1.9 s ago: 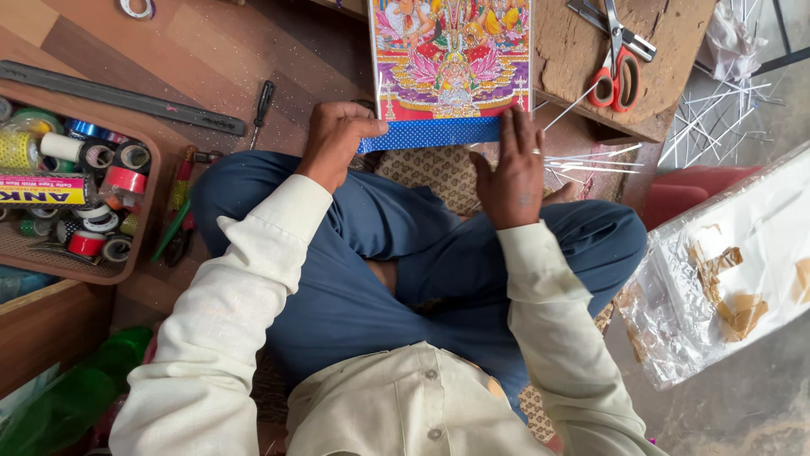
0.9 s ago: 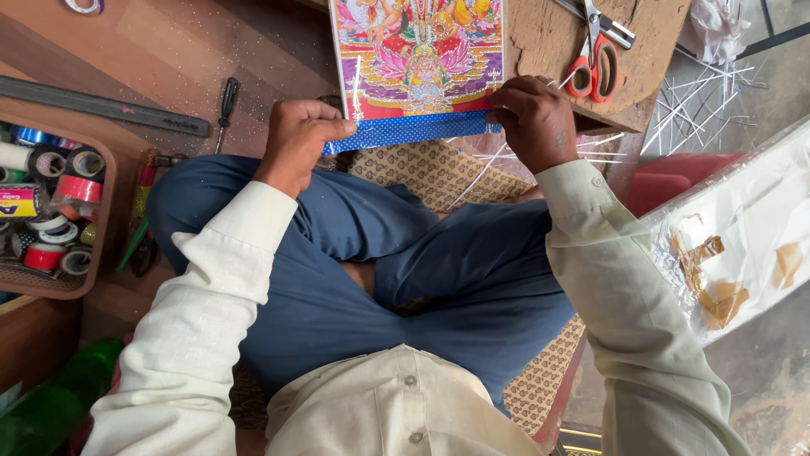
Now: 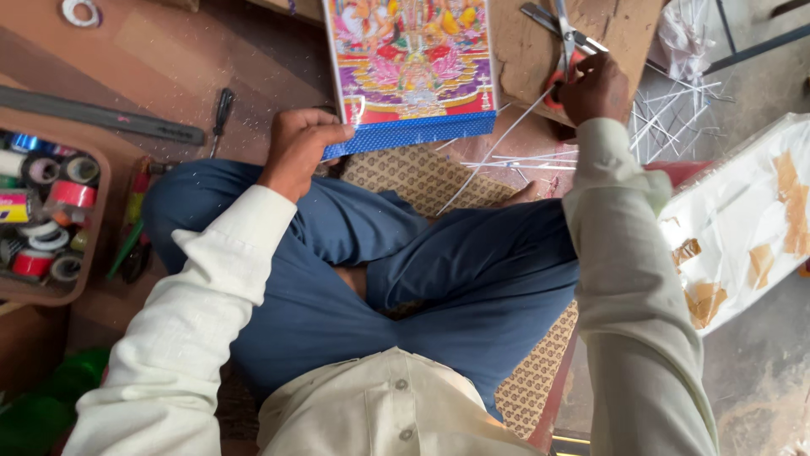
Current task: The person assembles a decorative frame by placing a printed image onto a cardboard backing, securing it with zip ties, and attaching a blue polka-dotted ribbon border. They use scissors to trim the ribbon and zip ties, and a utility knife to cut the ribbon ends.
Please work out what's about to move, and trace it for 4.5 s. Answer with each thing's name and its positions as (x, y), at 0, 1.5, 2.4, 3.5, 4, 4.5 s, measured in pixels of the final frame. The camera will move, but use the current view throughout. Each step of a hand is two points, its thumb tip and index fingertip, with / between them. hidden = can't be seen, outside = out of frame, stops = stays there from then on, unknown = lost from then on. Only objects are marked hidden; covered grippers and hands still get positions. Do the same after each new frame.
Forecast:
colorful deity picture on cardboard backing: (410, 53) (416, 76) (421, 73) (413, 49) (414, 24) (545, 227)
orange-handled scissors: (567, 53) (362, 220) (371, 234) (401, 286) stops
blue polka-dot ribbon roll: (327, 151) (337, 150) (340, 151) (241, 119) stops
left hand: (349, 129)/(348, 131) (334, 128)/(350, 94) (340, 128)/(358, 97) (334, 47)/(327, 46) (334, 35)/(330, 36) (431, 163)/(435, 168)
right hand: (555, 78)/(582, 65) (360, 241)/(351, 219) (368, 254)/(359, 231) (449, 116)/(440, 120) (436, 107)/(450, 95) (619, 294)/(620, 262)

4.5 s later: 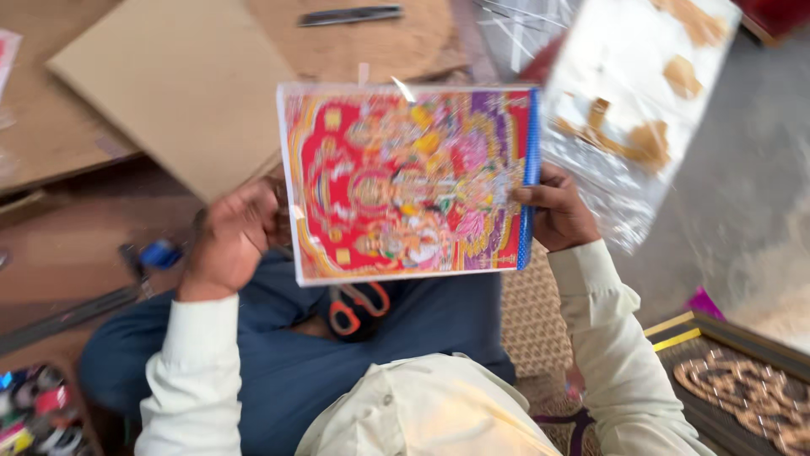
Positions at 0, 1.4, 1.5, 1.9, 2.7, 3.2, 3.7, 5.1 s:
colorful deity picture on cardboard backing: (408, 184) (420, 200) (422, 197) (420, 199) (420, 201) (421, 197) (359, 152) (322, 169)
left hand: (265, 200)/(282, 199) (352, 221)/(350, 209) (351, 221)/(349, 207) (350, 222)/(348, 213) (349, 223)/(348, 208) (350, 221)/(346, 203) (293, 209)/(304, 190) (312, 232)/(333, 232)
right hand: (517, 194)/(506, 166) (488, 246)/(540, 212) (481, 239)/(544, 202) (480, 155)/(531, 113) (495, 145)/(518, 107) (517, 221)/(510, 194) (480, 278)/(458, 246) (371, 205)/(418, 20)

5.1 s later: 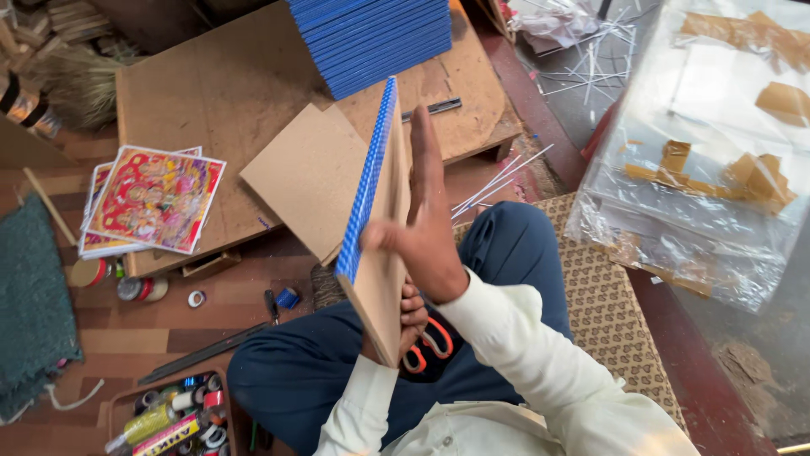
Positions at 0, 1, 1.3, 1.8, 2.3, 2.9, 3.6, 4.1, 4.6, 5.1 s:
colorful deity picture on cardboard backing: (380, 228) (351, 205) (306, 195) (309, 208) (307, 210) (308, 205) (304, 199) stops
blue polka-dot ribbon roll: (289, 298) (289, 298) (289, 298) (289, 298) (289, 298) (289, 298) (289, 298) (289, 298) (291, 295) (275, 272)
left hand: (388, 283)/(405, 283) (331, 281)/(337, 256) (331, 270)/(317, 253) (300, 265)/(299, 260) (298, 268)/(298, 264) (301, 265)/(299, 266) (304, 259)/(300, 261) (241, 261)/(234, 262) (285, 291)/(291, 282) (253, 271)/(268, 273)
right hand: (367, 241)/(425, 117) (416, 203)/(430, 159) (372, 272)/(368, 257) (386, 221)/(386, 222) (391, 219)/(392, 215) (397, 207)/(399, 199) (398, 194)/(398, 185) (403, 193)/(407, 186) (417, 187)/(426, 176) (355, 239)/(353, 212)

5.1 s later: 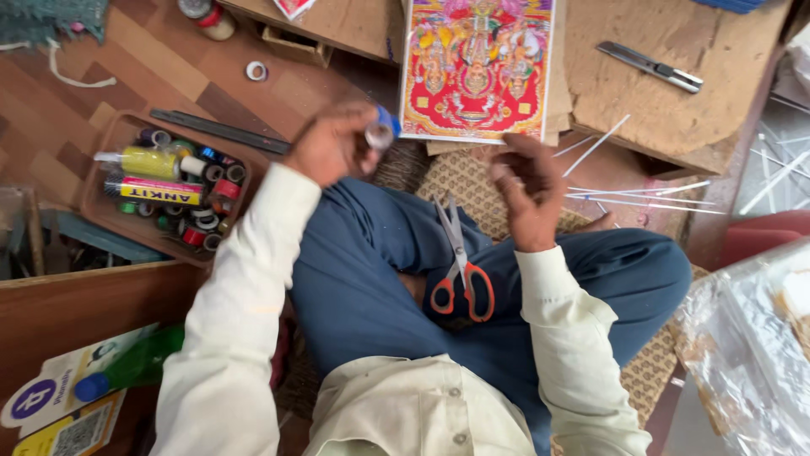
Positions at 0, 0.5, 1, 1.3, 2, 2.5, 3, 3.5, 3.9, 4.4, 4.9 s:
colorful deity picture on cardboard backing: (477, 53) (477, 53) (477, 53) (477, 53) (477, 53) (477, 53) (477, 53) (477, 53) (477, 53) (461, 78) (464, 72)
blue polka-dot ribbon roll: (382, 129) (455, 197) (453, 190) (435, 178) (366, 145) (369, 141) (377, 147) (378, 141) (377, 140) (386, 152) (396, 154)
left hand: (365, 112)/(376, 125) (446, 181)/(465, 204) (464, 201)/(449, 191) (449, 186)/(430, 180) (397, 143)/(380, 147) (400, 139)/(387, 134) (401, 147)/(388, 136) (400, 136)/(388, 128) (400, 136)/(389, 129) (400, 133)/(395, 136) (409, 136)/(404, 137)
right hand: (497, 167)/(515, 135) (474, 210)/(478, 194) (473, 194)/(473, 191) (505, 171)/(506, 174) (542, 156)/(540, 160) (542, 153)/(541, 157) (546, 153)/(545, 159) (546, 150)/(546, 159) (545, 152)/(545, 160) (543, 148)/(557, 146) (560, 134)/(562, 134)

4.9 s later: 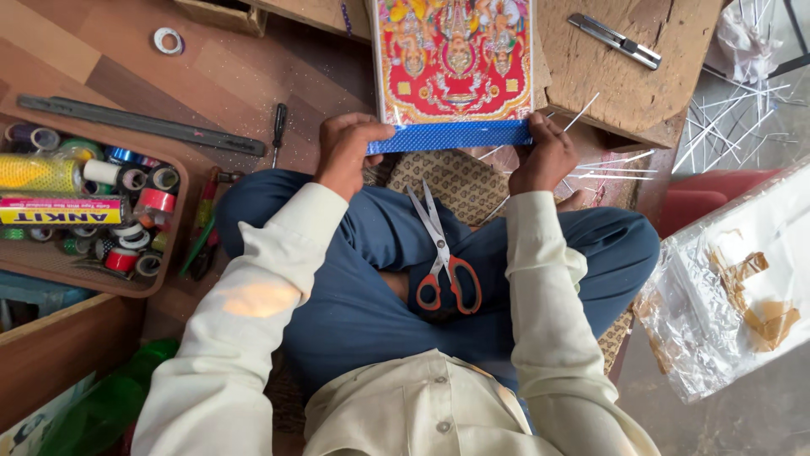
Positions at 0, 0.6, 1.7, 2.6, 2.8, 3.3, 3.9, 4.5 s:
colorful deity picture on cardboard backing: (454, 57) (453, 62) (456, 64) (461, 81) (460, 77) (459, 80) (459, 77) (459, 62)
orange-handled scissors: (443, 258) (443, 258) (439, 255) (408, 241) (409, 226) (408, 223) (412, 236) (447, 264)
blue polka-dot ribbon roll: (372, 146) (377, 145) (382, 141) (378, 152) (379, 153) (380, 153) (381, 152) (368, 129)
left hand: (388, 127)/(381, 127) (388, 128)/(386, 130) (387, 138)/(394, 104) (385, 137)/(395, 103) (386, 137)/(395, 104) (386, 135)/(395, 102) (388, 134)/(396, 101) (375, 135)/(373, 70)
right hand: (538, 116)/(538, 115) (469, 163)/(460, 119) (427, 290)/(448, 271) (409, 259)/(394, 239) (408, 241)/(394, 222) (399, 241)/(392, 217) (405, 254)/(397, 230) (456, 292)/(454, 266)

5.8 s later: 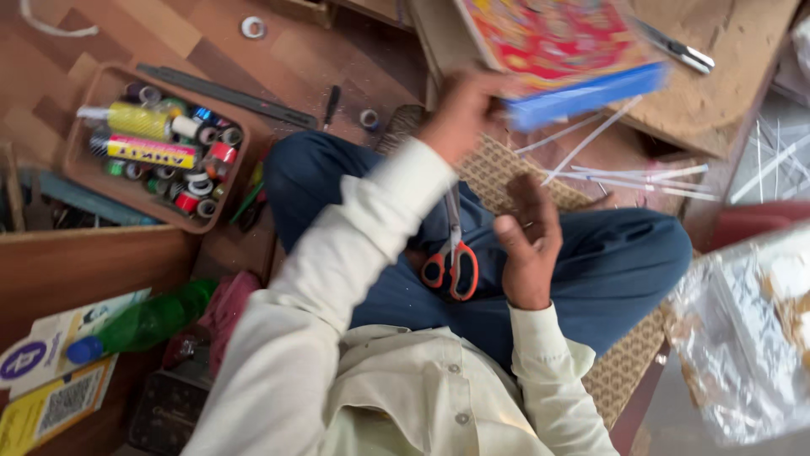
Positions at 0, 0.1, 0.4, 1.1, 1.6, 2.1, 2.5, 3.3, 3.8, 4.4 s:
colorful deity picture on cardboard backing: (557, 44) (618, 50) (700, 116) (607, 171) (625, 173) (593, 169) (588, 176) (620, 169) (604, 175) (610, 181)
left hand: (509, 81)/(516, 86) (594, 136)/(595, 150) (688, 251)/(678, 247) (511, 143)/(490, 123) (566, 120)/(566, 114) (540, 103)/(530, 118) (546, 112)/(531, 130) (541, 121)/(531, 131) (539, 123)/(531, 132) (534, 128)/(529, 134)
right hand: (504, 220)/(528, 178) (569, 194)/(580, 154) (753, 238)/(734, 187) (685, 198)/(697, 180) (720, 192)/(720, 189) (691, 189)/(690, 186) (687, 190)/(686, 195) (591, 187)/(595, 162) (674, 219)/(672, 197) (673, 58)/(691, 31)

